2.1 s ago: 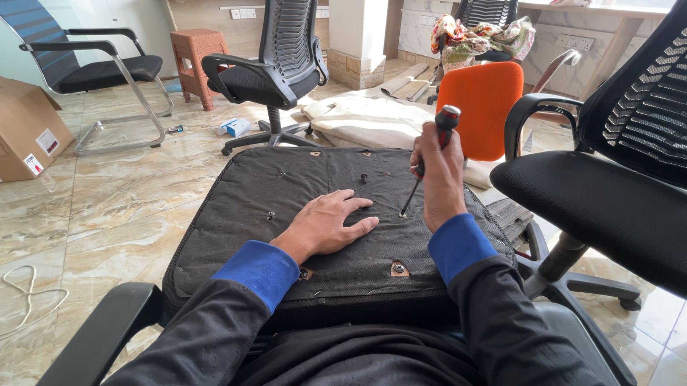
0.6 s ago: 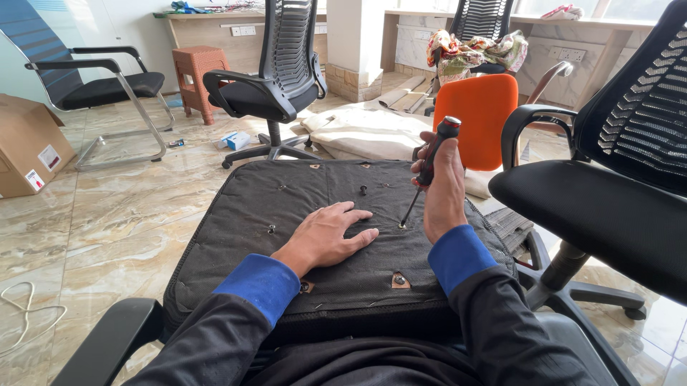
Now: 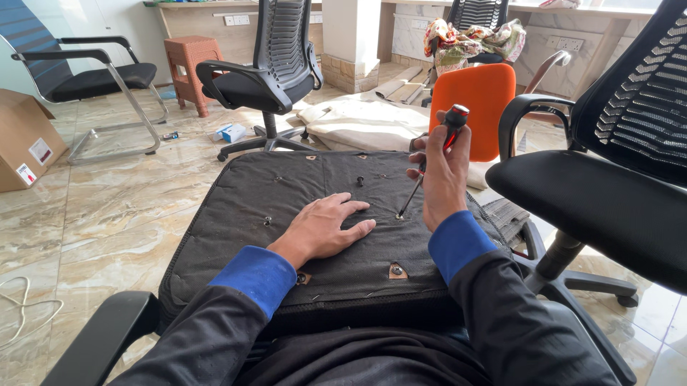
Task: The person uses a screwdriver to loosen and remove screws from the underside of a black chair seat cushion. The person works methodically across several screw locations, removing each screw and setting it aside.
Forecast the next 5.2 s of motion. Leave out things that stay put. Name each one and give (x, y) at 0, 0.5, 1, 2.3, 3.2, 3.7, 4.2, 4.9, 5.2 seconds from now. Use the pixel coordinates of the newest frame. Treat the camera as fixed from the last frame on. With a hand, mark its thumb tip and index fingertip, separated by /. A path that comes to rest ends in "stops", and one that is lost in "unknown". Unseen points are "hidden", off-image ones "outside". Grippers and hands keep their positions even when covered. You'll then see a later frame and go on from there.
red and black screwdriver: (433, 157) (426, 171) (427, 196) (416, 182) (400, 187) (408, 186) stops
left hand: (372, 226)/(364, 205) (375, 229)/(366, 208) (376, 279)/(368, 244) (369, 260)/(368, 236) stops
right hand: (440, 126)/(438, 121) (441, 126)/(428, 143) (454, 157)/(418, 160) (445, 132)/(398, 140) (428, 146)/(388, 155) (441, 138)/(394, 153) (453, 135)/(402, 151) (450, 136)/(402, 153) (432, 134)/(406, 149)

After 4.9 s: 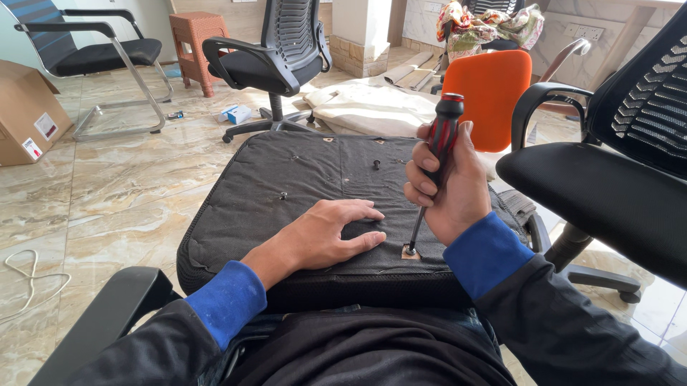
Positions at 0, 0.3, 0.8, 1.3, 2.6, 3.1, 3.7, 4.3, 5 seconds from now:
left hand: (381, 240)/(378, 217) (382, 241)/(379, 218) (381, 240)/(379, 219) (373, 227)/(346, 195) (364, 241)/(356, 206) stops
right hand: (473, 116)/(421, 134) (454, 114)/(425, 130) (476, 115)/(423, 131) (483, 113)/(424, 123) (453, 113)/(415, 127) (468, 115)/(411, 123) (455, 126)/(428, 130) (457, 120)/(424, 124) (458, 125)/(421, 132)

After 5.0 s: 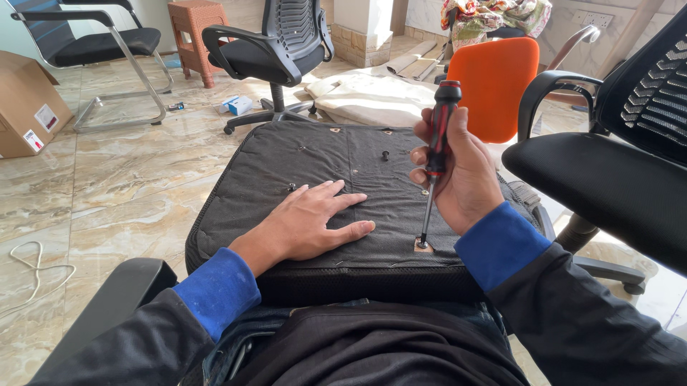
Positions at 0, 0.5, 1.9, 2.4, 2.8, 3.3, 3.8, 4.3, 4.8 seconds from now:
right hand: (469, 115)/(430, 123) (471, 108)/(430, 113) (457, 110)/(433, 122) (454, 111)/(440, 120) (457, 112)/(441, 120) (451, 111)/(439, 120) (462, 105)/(445, 115) stops

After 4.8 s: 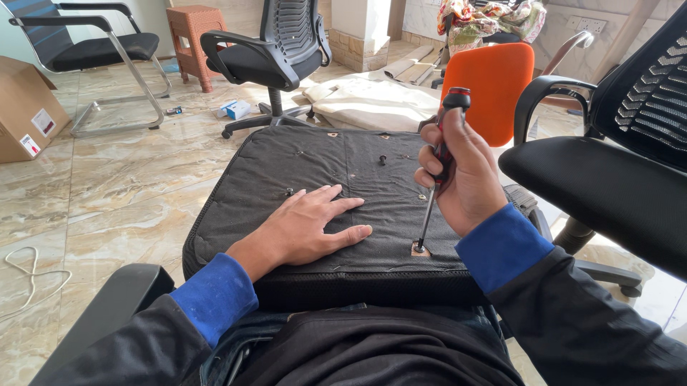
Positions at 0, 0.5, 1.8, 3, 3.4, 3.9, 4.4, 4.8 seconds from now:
right hand: (460, 109)/(436, 117) (478, 103)/(436, 118) (463, 101)/(440, 120) (454, 120)/(430, 118) (465, 113)/(426, 120) (459, 115)/(432, 120) (450, 114)/(432, 121) (474, 107)/(429, 116)

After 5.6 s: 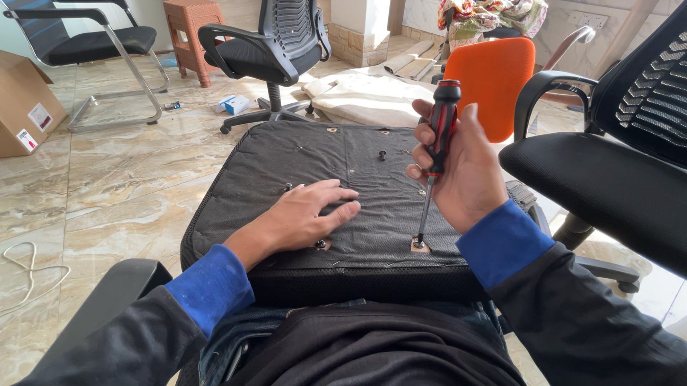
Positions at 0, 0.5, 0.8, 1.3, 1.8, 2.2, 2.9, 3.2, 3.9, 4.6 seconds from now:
red and black screwdriver: (437, 159) (440, 159) (412, 141) (325, 155) (326, 154) (329, 153) (329, 155) (332, 155) (333, 155) (345, 156)
left hand: (355, 212)/(353, 195) (339, 206)/(310, 181) (340, 217)/(317, 182) (342, 215)/(315, 181) (343, 215)/(318, 184) (345, 218)/(318, 184) stops
right hand: (473, 106)/(417, 113) (461, 118)/(427, 107) (432, 100)/(409, 91) (324, 109)/(303, 103) (322, 112)/(310, 104) (328, 110)/(316, 97) (343, 102)/(306, 104) (320, 112)/(323, 105) (355, 110)/(308, 119) (337, 108)/(326, 124)

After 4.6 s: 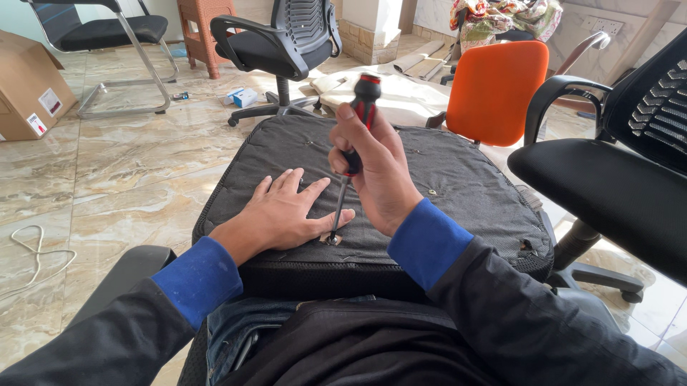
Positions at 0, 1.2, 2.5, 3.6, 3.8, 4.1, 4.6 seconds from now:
left hand: (349, 218)/(321, 179) (348, 217)/(322, 180) (344, 221)/(333, 185) stops
right hand: (347, 103)/(335, 119) (344, 110)/(332, 114) (354, 108)/(333, 113) (376, 97)/(337, 109) (370, 99)/(333, 110) (380, 87)/(331, 102) (380, 91)/(325, 100)

